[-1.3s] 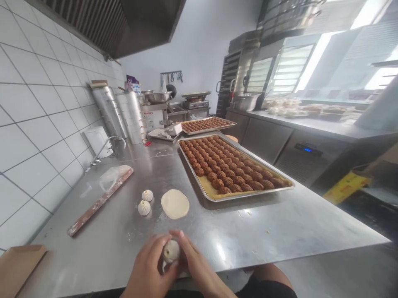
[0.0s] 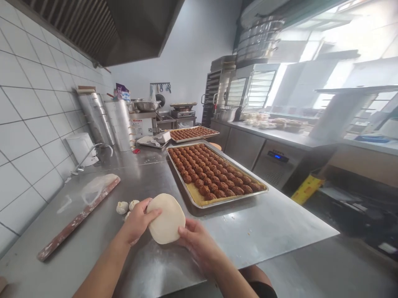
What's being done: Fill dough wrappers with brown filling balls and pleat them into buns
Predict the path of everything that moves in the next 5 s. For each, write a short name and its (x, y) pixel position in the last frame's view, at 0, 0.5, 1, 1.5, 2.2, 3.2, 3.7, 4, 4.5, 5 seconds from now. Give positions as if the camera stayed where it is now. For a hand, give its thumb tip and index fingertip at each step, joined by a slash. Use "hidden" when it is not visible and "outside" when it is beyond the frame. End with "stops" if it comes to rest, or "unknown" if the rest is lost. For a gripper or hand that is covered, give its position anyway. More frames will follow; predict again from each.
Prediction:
round dough wrapper stack: (166, 219) (175, 228) (176, 227) (172, 230) (165, 209) stops
white dough wrapper: hidden hidden hidden hidden hidden (172, 257) (193, 255) stops
left hand: (161, 207)/(161, 207) (172, 231)/(173, 226) (176, 232)/(177, 227) (168, 218)/(167, 219) unknown
right hand: (179, 222)/(169, 216) (179, 232)/(179, 214) (179, 227)/(179, 220) (177, 225)/(175, 221) (175, 205)/(172, 205) (172, 235)/(170, 229) (181, 238)/(176, 235) (183, 243)/(178, 235) (182, 243)/(178, 238) (175, 242)/(168, 238)

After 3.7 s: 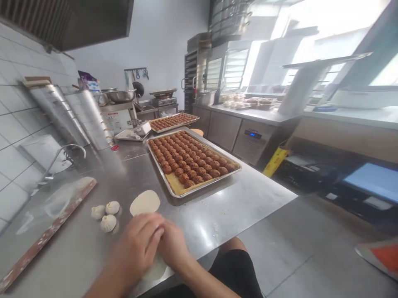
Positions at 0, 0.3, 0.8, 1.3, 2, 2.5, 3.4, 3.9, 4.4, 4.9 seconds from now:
white dough wrapper: (155, 268) (155, 268) (155, 268) (155, 268) (138, 259) (123, 269) (129, 271) (128, 272) (134, 271) (138, 269)
brown filling ball: hidden hidden hidden (129, 236) (140, 257) (137, 258) (141, 258) (141, 259) (144, 258) (146, 257)
left hand: (157, 230)/(163, 220) (172, 172)/(171, 166) (179, 170)/(175, 165) (133, 242)/(131, 224) (140, 265)/(142, 248) (132, 239)/(136, 237) (136, 251)/(141, 246) (137, 252)/(144, 242) (138, 252)/(145, 250) (140, 251)/(148, 247)
right hand: (156, 233)/(151, 231) (159, 237)/(153, 230) (158, 237)/(154, 232) (149, 238)/(142, 237) (148, 236)/(144, 233) (141, 237)/(137, 235) (146, 243)/(143, 252) (146, 245)/(140, 250) (149, 246)/(145, 250) (150, 243)/(147, 251)

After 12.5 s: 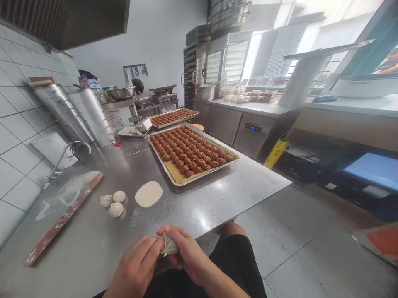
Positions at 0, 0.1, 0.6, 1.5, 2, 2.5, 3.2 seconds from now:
round dough wrapper stack: (149, 194) (149, 194) (149, 194) (149, 194) (149, 194) (149, 194) (144, 214)
white dough wrapper: (169, 245) (169, 244) (169, 243) (164, 239) (154, 237) (96, 216) (85, 219)
left hand: (157, 251)/(167, 241) (156, 251)/(166, 243) (157, 254)/(169, 244) (156, 251)/(166, 242) (158, 245)/(153, 221) (98, 217)/(95, 208) (130, 206)/(135, 205)
right hand: (166, 222)/(159, 234) (166, 221)/(159, 235) (165, 219)/(161, 242) (163, 216)/(161, 243) (159, 213)/(149, 227) (148, 188)/(152, 182) (139, 202)/(141, 204)

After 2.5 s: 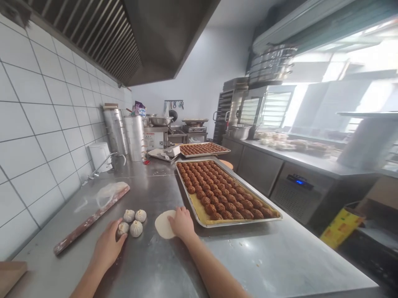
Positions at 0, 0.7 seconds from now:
round dough wrapper stack: (166, 224) (162, 245)
left hand: (123, 230)/(121, 220) (159, 232)/(161, 232)
right hand: (172, 217)/(176, 212) (171, 230)/(168, 233)

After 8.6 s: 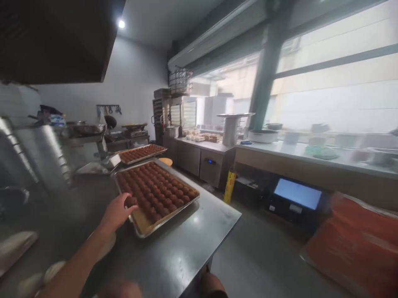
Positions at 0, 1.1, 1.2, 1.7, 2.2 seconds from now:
brown filling ball: (131, 202) outside outside outside outside
left hand: (136, 204)/(133, 197) outside outside outside outside
right hand: outside/(101, 288) (95, 289)/(89, 288) (90, 292)/(86, 291) outside outside

